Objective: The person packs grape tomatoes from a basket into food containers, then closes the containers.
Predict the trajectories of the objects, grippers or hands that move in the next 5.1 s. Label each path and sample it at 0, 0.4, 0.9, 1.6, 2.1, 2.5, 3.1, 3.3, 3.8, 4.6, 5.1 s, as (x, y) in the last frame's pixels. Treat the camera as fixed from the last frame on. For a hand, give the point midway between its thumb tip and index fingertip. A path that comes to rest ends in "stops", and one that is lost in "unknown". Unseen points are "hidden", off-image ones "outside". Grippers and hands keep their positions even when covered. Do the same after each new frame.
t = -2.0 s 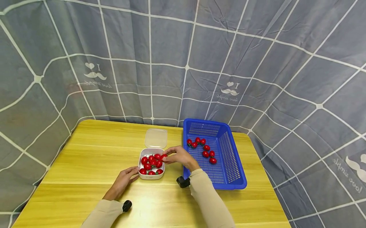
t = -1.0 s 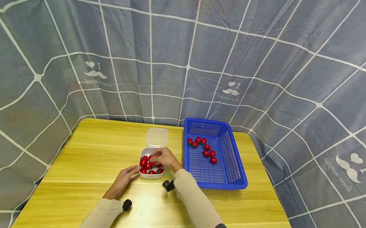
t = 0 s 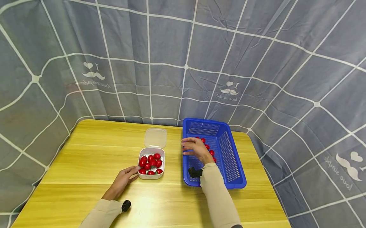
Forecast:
red grape tomato: (214, 160) (214, 160) (214, 160) (212, 160) (211, 161) (207, 159) (199, 155) (196, 154) (189, 152) (164, 154) (154, 162)
right hand: (180, 143) (195, 143) (207, 150) (209, 160) (208, 164) (204, 160) (196, 154) (194, 153) (187, 150) (161, 152) (153, 160)

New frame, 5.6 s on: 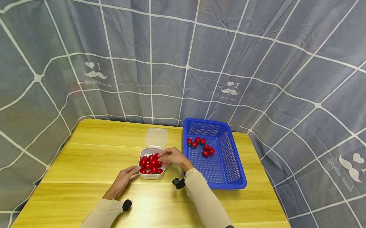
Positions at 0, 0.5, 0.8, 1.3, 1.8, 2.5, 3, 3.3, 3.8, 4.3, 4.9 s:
red grape tomato: (206, 154) (206, 154) (206, 154) (206, 154) (206, 154) (203, 153) (201, 152) (199, 150) (193, 150) (185, 150) (171, 154)
right hand: (157, 159) (172, 147) (183, 144) (202, 146) (203, 150) (199, 155) (198, 152) (196, 149) (190, 148) (182, 149) (168, 154)

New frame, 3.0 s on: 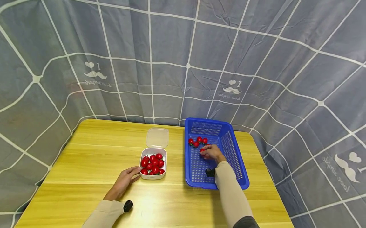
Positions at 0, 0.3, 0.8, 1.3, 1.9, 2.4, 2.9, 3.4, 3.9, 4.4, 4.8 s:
red grape tomato: (202, 152) (200, 150) (194, 150) (186, 151) (172, 155) (162, 162) (162, 163) stops
right hand: (199, 153) (197, 149) (192, 149) (183, 150) (169, 155) (158, 161) (159, 162) (161, 158) (177, 148) (196, 144) (208, 144)

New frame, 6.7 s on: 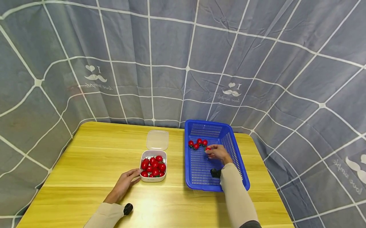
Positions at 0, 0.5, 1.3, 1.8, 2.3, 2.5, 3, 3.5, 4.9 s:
red grape tomato: (208, 150) (200, 148) (177, 148) (162, 153) (159, 154) (159, 158) stops
right hand: (204, 151) (197, 149) (172, 150) (158, 155) (155, 156) (156, 155) (168, 145) (191, 138) (190, 150)

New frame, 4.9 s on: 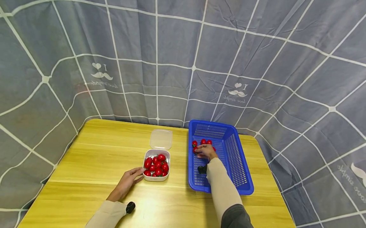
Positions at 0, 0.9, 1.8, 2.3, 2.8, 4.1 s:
red grape tomato: (196, 151) (196, 145) (182, 143) (165, 150) (157, 155) (154, 160)
right hand: (194, 150) (193, 146) (178, 143) (161, 152) (153, 157) (183, 139)

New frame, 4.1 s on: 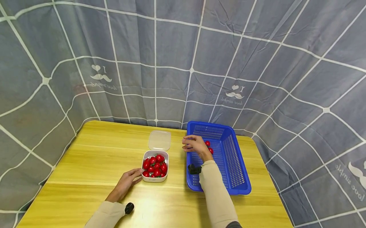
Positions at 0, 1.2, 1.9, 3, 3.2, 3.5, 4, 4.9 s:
red grape tomato: (211, 151) (210, 151) (207, 152) (200, 146) (198, 146) (192, 147) (175, 150) (153, 165)
right hand: (181, 140) (207, 149) (204, 153) (197, 147) (195, 146) (189, 147) (173, 151) (150, 167)

